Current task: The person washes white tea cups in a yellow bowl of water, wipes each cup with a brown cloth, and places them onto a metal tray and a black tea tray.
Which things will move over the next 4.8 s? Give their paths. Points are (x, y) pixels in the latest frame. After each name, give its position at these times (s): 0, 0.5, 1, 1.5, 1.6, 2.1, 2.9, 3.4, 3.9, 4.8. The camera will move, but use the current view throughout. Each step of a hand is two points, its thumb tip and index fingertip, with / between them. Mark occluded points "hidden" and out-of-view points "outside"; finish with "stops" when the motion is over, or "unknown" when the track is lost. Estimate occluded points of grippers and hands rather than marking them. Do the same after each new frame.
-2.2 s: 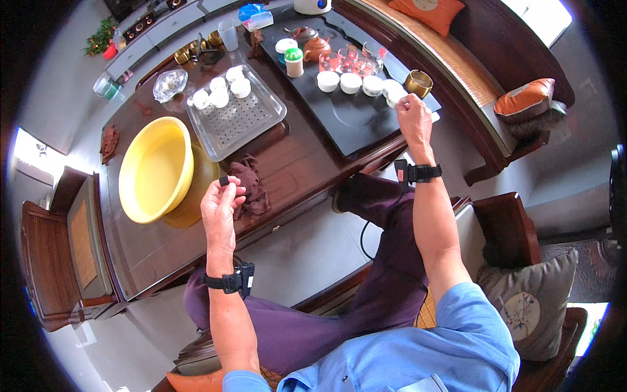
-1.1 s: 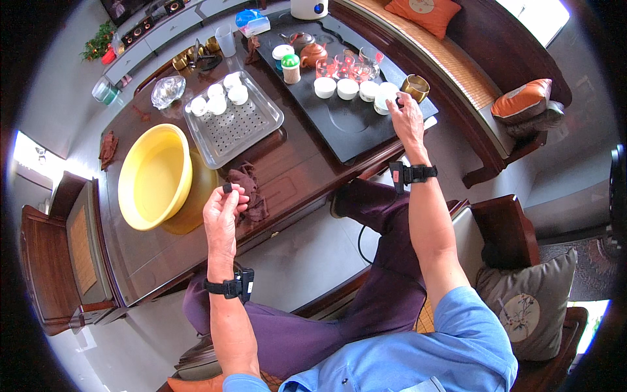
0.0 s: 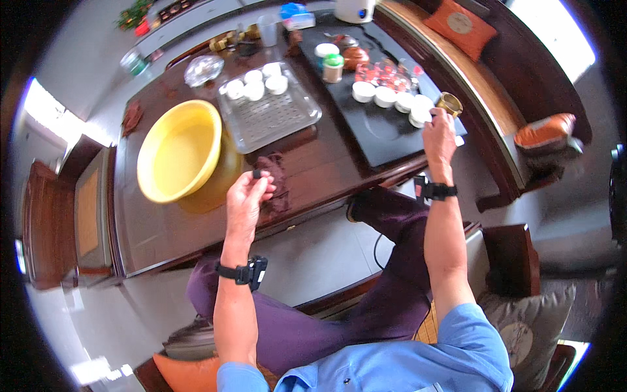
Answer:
white tea cup: (276, 84) (276, 84) (286, 91) (269, 175) (269, 169) (250, 193) (222, 182) (232, 183) (243, 185) (248, 187)
brown cloth: (274, 182) (274, 182) (274, 182) (274, 182) (274, 182) (274, 182) (269, 180) (288, 174) (281, 166) (261, 197)
left hand: (263, 179)/(267, 175) (245, 174)/(253, 193) (227, 175)/(239, 192) (224, 177)/(235, 190) (225, 178)/(236, 191) (264, 208)/(252, 179) (208, 187)/(221, 170) (212, 178)/(235, 176) (224, 176)/(246, 177) (235, 181)/(257, 179)
right hand: (429, 122)/(433, 112) (299, 115)/(301, 109) (288, 90)/(292, 90) (282, 181)/(284, 177) (283, 182)/(283, 178) (270, 202)/(264, 194) (291, 184)/(288, 177) (302, 149)/(307, 146) (286, 141)/(277, 138) (257, 207)/(252, 189)

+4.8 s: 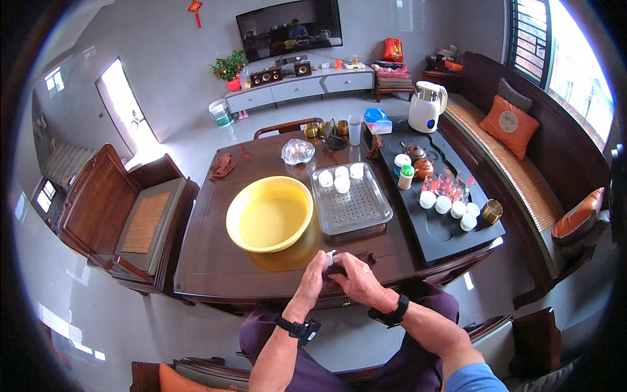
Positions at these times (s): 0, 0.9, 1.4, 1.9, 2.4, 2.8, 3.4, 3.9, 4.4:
white tea cup: (329, 260) (326, 250) (339, 263) (325, 262) (325, 262) (333, 252) (335, 257) (331, 255) (336, 249)
brown cloth: (339, 269) (339, 259) (347, 267) (339, 260) (331, 273) (339, 262) (346, 258) (346, 262) (343, 267)
left hand: (320, 253)/(336, 256) (324, 249)/(335, 249) (328, 252)/(340, 254) (316, 248)/(331, 255) (317, 247)/(335, 256) (327, 251)/(335, 249) (334, 253)/(342, 254) (343, 258)/(339, 245) (325, 251)/(337, 249)
right hand: (333, 276)/(334, 262) (342, 257)/(341, 256) (344, 256)/(351, 250) (348, 265)/(337, 257) (338, 281)/(331, 268) (347, 265)/(342, 256) (343, 257)/(346, 251) (345, 258)/(343, 254) (346, 260)/(349, 250)

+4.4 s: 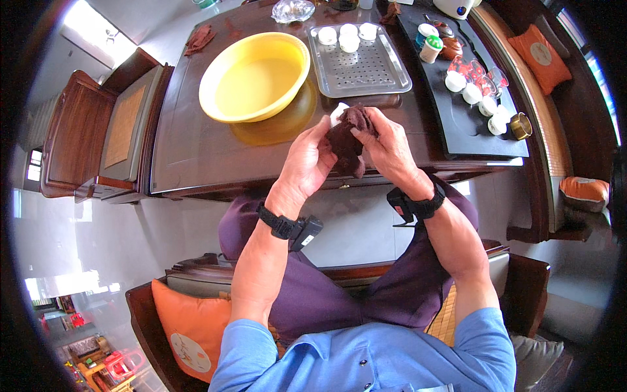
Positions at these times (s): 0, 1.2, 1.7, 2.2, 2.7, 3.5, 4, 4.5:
white tea cup: (339, 116) (352, 113) (348, 115) (351, 114) (344, 114) (341, 133) (350, 128) (315, 120)
brown cloth: (348, 140) (360, 143) (357, 141) (361, 140) (352, 141) (357, 118) (367, 136) (332, 124)
left hand: (324, 118)/(340, 117) (344, 137)/(345, 117) (334, 116)/(353, 126) (347, 136)/(343, 114) (336, 117)/(352, 123) (327, 116)/(346, 119) (348, 128)/(348, 112) (306, 111)/(323, 119)
right hand: (353, 132)/(357, 119) (366, 119)/(364, 124) (367, 122)/(362, 117) (365, 123)/(361, 120) (361, 123)/(358, 110) (364, 127)/(357, 106) (357, 119)/(357, 107) (346, 150)/(336, 122)

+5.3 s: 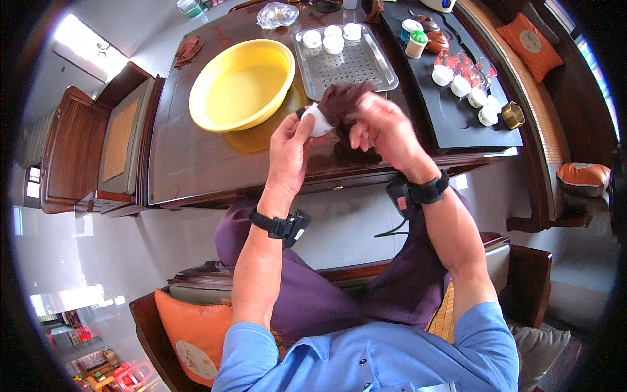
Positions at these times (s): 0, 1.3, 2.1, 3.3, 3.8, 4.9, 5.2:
white tea cup: (316, 122) (305, 126) (320, 120) (326, 127) (318, 115) (331, 136) (316, 131)
brown cloth: (344, 106) (327, 128) (337, 137) (345, 132) (323, 135) (340, 124) (331, 122)
left hand: (311, 115)/(317, 111) (295, 119)/(307, 117) (322, 125)/(322, 109) (338, 139)/(331, 112) (302, 120)/(317, 119) (314, 126)/(333, 129) (301, 120)/(319, 123)
right hand: (361, 105)/(350, 113) (324, 131)/(328, 120) (337, 123)/(334, 124) (348, 118)/(341, 119) (331, 136)/(329, 124) (338, 129)/(342, 122) (336, 130)/(339, 128)

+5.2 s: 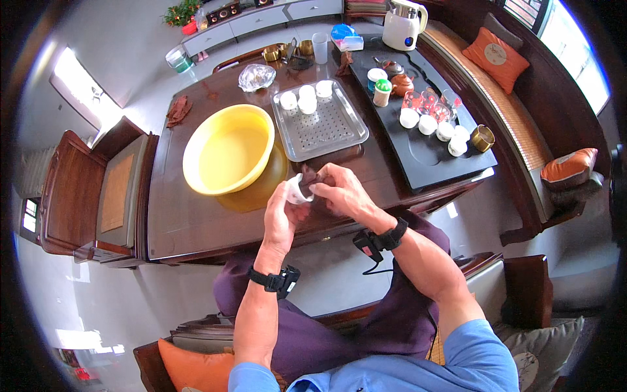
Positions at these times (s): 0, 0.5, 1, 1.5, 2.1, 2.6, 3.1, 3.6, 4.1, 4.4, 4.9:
white tea cup: (298, 190) (290, 194) (285, 191) (291, 198) (301, 186) (297, 183) (301, 182) (303, 190) (292, 177) (298, 182) (316, 185)
brown cloth: (311, 180) (303, 189) (303, 187) (303, 192) (315, 186) (303, 197) (312, 192) (316, 190) (327, 184) (316, 188) (328, 184)
left hand: (283, 182)/(300, 182) (282, 181)/(300, 187) (272, 178)/(288, 186) (280, 182)/(299, 193) (298, 185)/(303, 175) (287, 186)/(299, 180) (302, 189)/(299, 174) (317, 202)/(309, 180) (279, 178)/(286, 163) (302, 187)/(291, 168) (320, 194)/(306, 185)
right hand: (315, 187)/(318, 185) (300, 213)/(297, 199) (314, 206)/(311, 196) (306, 219)/(302, 202) (308, 204)/(308, 191) (309, 203)/(306, 191) (314, 187)/(312, 182) (318, 184)/(315, 185) (332, 163)/(322, 154) (317, 180)/(312, 168) (330, 166)/(316, 170)

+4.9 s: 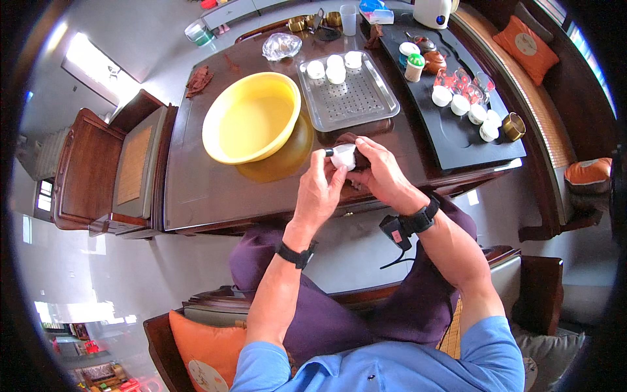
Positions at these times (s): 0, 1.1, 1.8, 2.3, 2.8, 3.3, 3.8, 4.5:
white tea cup: (344, 157) hidden hidden hidden hidden hidden (324, 152) (320, 152)
brown cloth: (357, 157) (340, 160) (318, 146) (333, 168) (340, 167) (340, 147) (340, 158) (337, 160)
left hand: (348, 167)/(333, 156) (341, 174)/(343, 167) (322, 161)/(331, 155) (321, 152)/(335, 151) (330, 157)/(337, 148) (298, 147)/(309, 140) (337, 165)/(341, 152) (324, 154)/(334, 149)
right hand: (359, 138)/(344, 141) (347, 150)/(333, 143) (332, 171)/(319, 154) (338, 157)/(331, 134) (347, 142)/(339, 135) (375, 129)/(364, 127) (343, 166)/(328, 142) (340, 167)/(326, 133)

